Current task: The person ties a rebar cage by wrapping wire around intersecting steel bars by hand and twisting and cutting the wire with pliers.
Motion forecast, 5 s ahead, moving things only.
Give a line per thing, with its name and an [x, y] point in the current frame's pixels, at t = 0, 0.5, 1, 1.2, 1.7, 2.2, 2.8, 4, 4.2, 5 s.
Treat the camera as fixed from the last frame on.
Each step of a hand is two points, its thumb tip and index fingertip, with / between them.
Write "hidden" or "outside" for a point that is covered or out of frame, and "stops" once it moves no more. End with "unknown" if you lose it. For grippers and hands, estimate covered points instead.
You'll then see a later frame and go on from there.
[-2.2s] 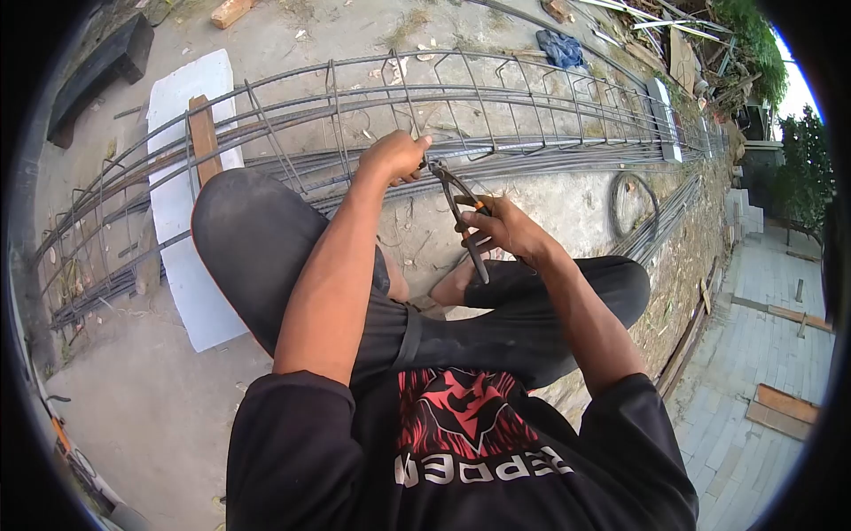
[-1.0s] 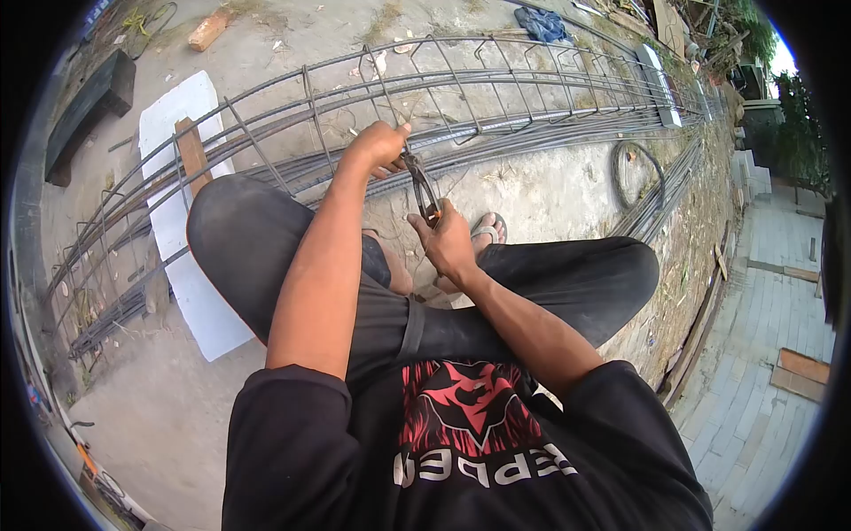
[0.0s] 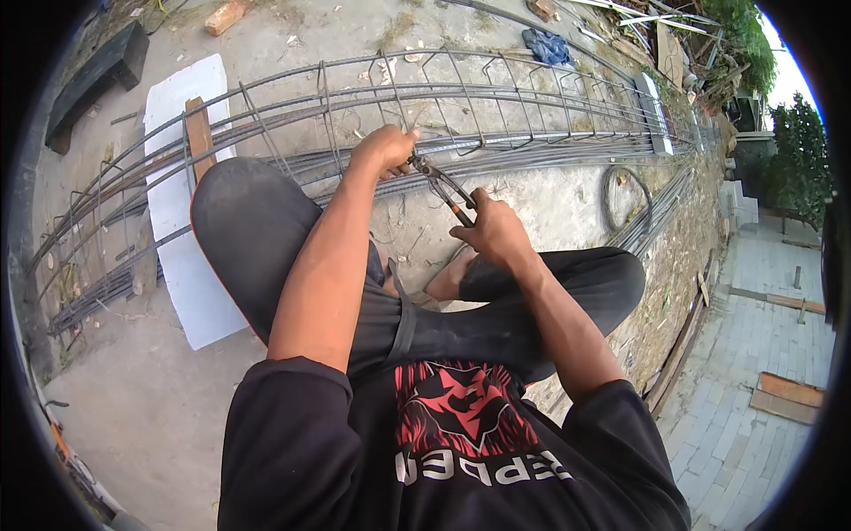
pliers with black and orange handles: [449, 194] [455, 175] [454, 180] [455, 195] [468, 173] [457, 192] [468, 161] [483, 97] [492, 113] [492, 113]
short piece of thin tie wire: hidden hidden hidden hidden hidden hidden hidden [490, 147] [463, 113] [522, 79]
left hand: [417, 130]/[403, 158] [419, 133]/[400, 151] [419, 132]/[401, 151] [420, 132]/[402, 150] [420, 133]/[401, 151] [420, 132]/[401, 148] [443, 114]/[408, 134] [494, 150]/[470, 166] [452, 85]/[447, 111] [343, 173]/[322, 164]
right hand: [460, 230]/[476, 205] [485, 194]/[492, 186] [471, 197]/[484, 196] [445, 221]/[458, 233] [491, 190]/[499, 172] [453, 231]/[473, 229] [473, 188]/[468, 186] [507, 106]/[483, 113] [486, 121]/[474, 124] [544, 93]/[517, 89]

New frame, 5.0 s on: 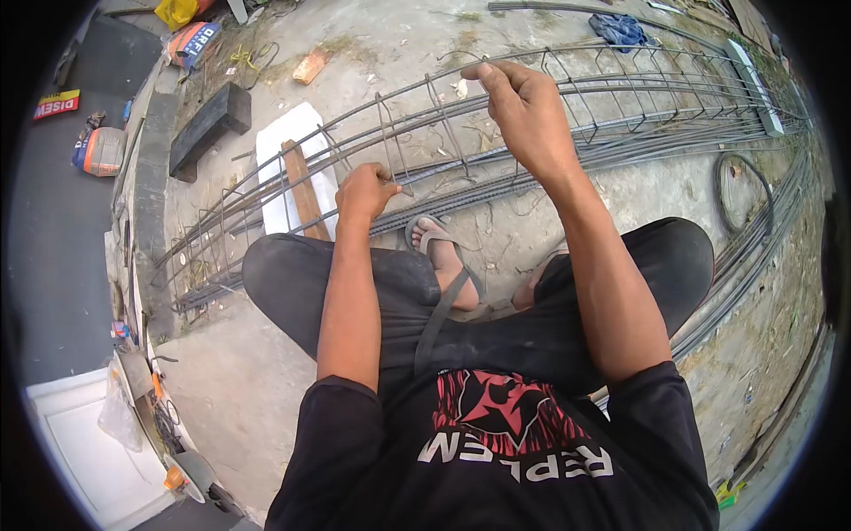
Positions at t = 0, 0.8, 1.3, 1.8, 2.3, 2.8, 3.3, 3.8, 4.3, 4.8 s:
short piece of thin tie wire: [465, 69] [465, 69] [479, 76] [462, 87] [450, 94] [356, 166] [341, 164] [322, 182] stops
left hand: [398, 186]/[383, 181] [315, 185]/[305, 190] [388, 166]/[379, 177] [389, 164]/[381, 176] [386, 193]/[377, 192] [342, 176]/[349, 165] [330, 183]/[328, 168] [316, 189]/[317, 186] [321, 193]/[323, 184] [320, 195]/[322, 183]
right hand: [484, 72]/[476, 79] [482, 69]/[478, 72] [491, 80]/[492, 84] [482, 80]/[468, 95] [472, 91]/[459, 104] [370, 156]/[368, 169] [353, 157]/[353, 167] [328, 182]/[331, 192] [336, 183]/[336, 186] [334, 175]/[336, 182]

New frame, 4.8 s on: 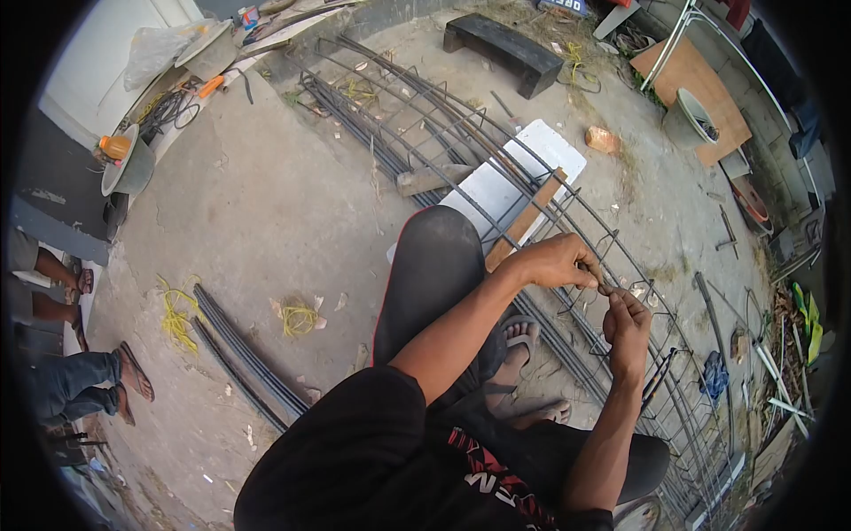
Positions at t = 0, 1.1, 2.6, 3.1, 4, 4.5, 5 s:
short piece of thin tie wire: [604, 284] [604, 270] [594, 268] [575, 251] [559, 337] [564, 317] [569, 311]
left hand: [592, 286]/[597, 280] [606, 251]/[601, 261] [592, 244]/[589, 252] [572, 229]/[570, 241] [606, 280]/[597, 266] [579, 312]/[567, 294] [578, 309]/[567, 300]
right hand: [611, 294]/[600, 291] [616, 290]/[603, 280] [607, 280]/[594, 273] [595, 261]/[580, 262] [560, 355]/[553, 347] [551, 327]/[547, 319] [562, 316]/[557, 311]

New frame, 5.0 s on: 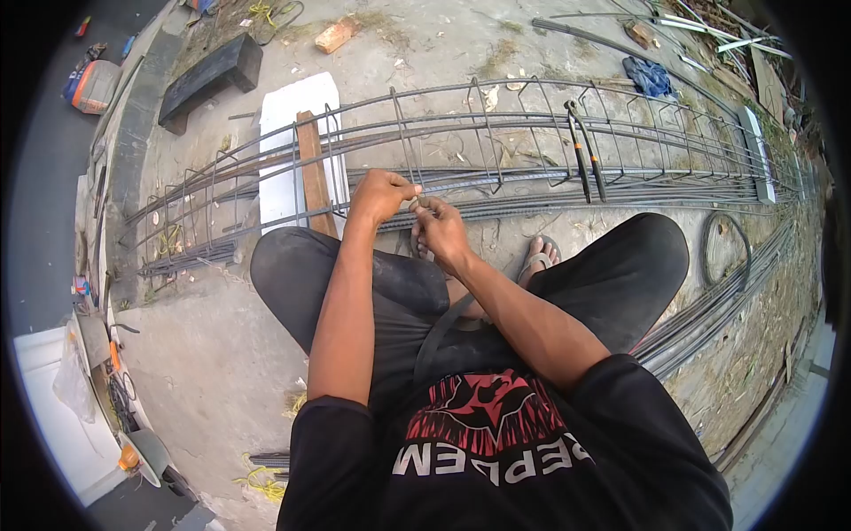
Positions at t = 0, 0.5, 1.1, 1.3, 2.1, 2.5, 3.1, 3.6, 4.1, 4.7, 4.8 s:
pliers with black and orange handles: [585, 150] [585, 150] [585, 150] [585, 150] [585, 150] [585, 150] [585, 150] [585, 150] [585, 150] [579, 133] [582, 133]
short piece of thin tie wire: [418, 198] [423, 193] [416, 180] [420, 182] [428, 203] [421, 187] [416, 194] [416, 196] [418, 203] [419, 191] [419, 191]
left hand: [420, 189]/[407, 192] [418, 191]/[406, 191] [418, 195]/[405, 189] [417, 194]/[407, 192] [413, 192]/[413, 183] [406, 197]/[409, 189] [408, 182]/[404, 182] [417, 190]/[407, 194] [417, 190]/[406, 193] [424, 165]/[415, 188] [424, 167]/[409, 190]
right hand: [417, 208]/[411, 209] [431, 202]/[436, 200] [423, 175]/[422, 172] [419, 179]/[427, 180] [421, 228]/[425, 212] [413, 185]/[414, 216] [416, 198]/[414, 209] [414, 216]/[423, 215] [420, 214]/[420, 235] [581, 152]/[594, 149] [572, 146]/[579, 157]

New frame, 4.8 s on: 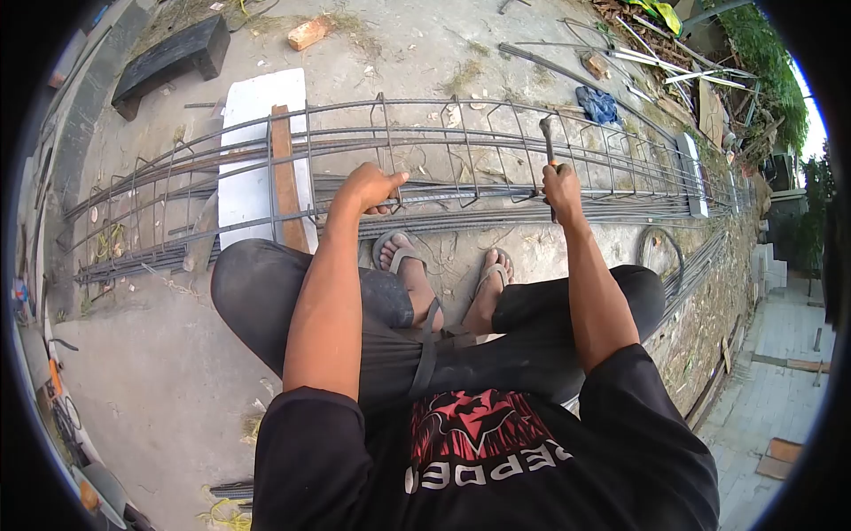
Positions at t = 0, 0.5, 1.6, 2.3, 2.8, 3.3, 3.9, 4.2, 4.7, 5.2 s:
pliers with black and orange handles: [551, 157] [439, 236] [429, 236] [423, 254] [434, 239] [438, 243] [440, 228] [427, 257] [442, 243] [476, 220]
left hand: [408, 177]/[387, 199] [407, 190]/[387, 200] [409, 188]/[389, 201] [409, 187]/[391, 201] [409, 186]/[388, 205] [409, 188]/[387, 202] [411, 189]/[388, 201] [410, 188]/[392, 201] [397, 118]/[416, 139] [436, 151]/[487, 175]
right hand: [541, 168]/[546, 178] [447, 264]/[460, 269] [438, 265]/[451, 259] [405, 276]/[417, 285] [456, 270]/[472, 247] [452, 288]/[466, 269] [470, 249]/[476, 224] [449, 258]/[422, 283] [450, 282]/[432, 275] [490, 254]/[445, 236]

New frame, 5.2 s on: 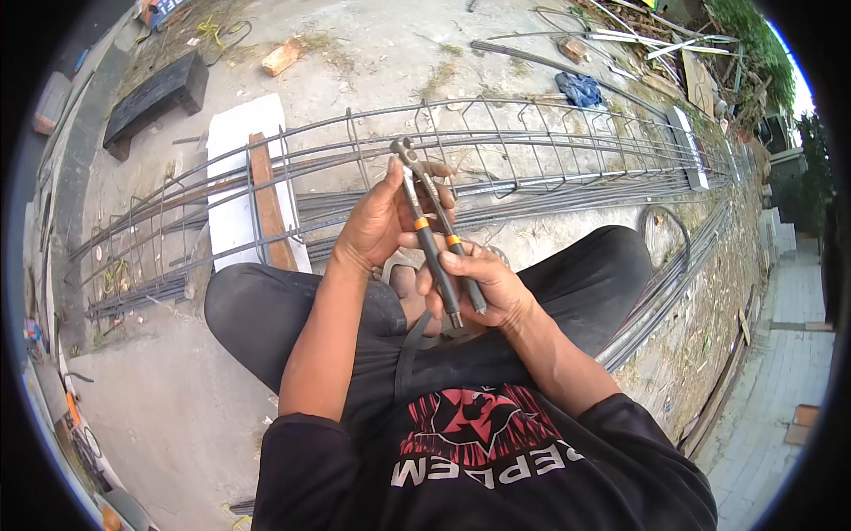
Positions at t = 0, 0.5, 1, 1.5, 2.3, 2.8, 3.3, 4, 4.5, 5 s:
pliers with black and orange handles: [433, 219] [418, 228] [606, 114] hidden hidden hidden [565, 152] stops
short piece of thin tie wire: hidden hidden hidden hidden [580, 41] [553, 78] [525, 96] [477, 132] [429, 191] hidden
left hand: [388, 157]/[446, 173] [404, 163]/[415, 166] [221, 173]/[260, 169] outside [625, 22]/[616, 35] [356, 134]/[340, 136] [363, 151]/[349, 171] [363, 153]/[347, 172] [365, 153]/[347, 172] [355, 153]/[340, 170]
right hand: [450, 252]/[408, 239] [464, 269]/[405, 240] [609, 133]/[606, 140] [602, 136]/[593, 113] [590, 59]/[550, 48] [570, 103]/[561, 93] [543, 118]/[532, 105] [500, 147]/[490, 137] [455, 196]/[447, 190] [466, 211]/[452, 197]

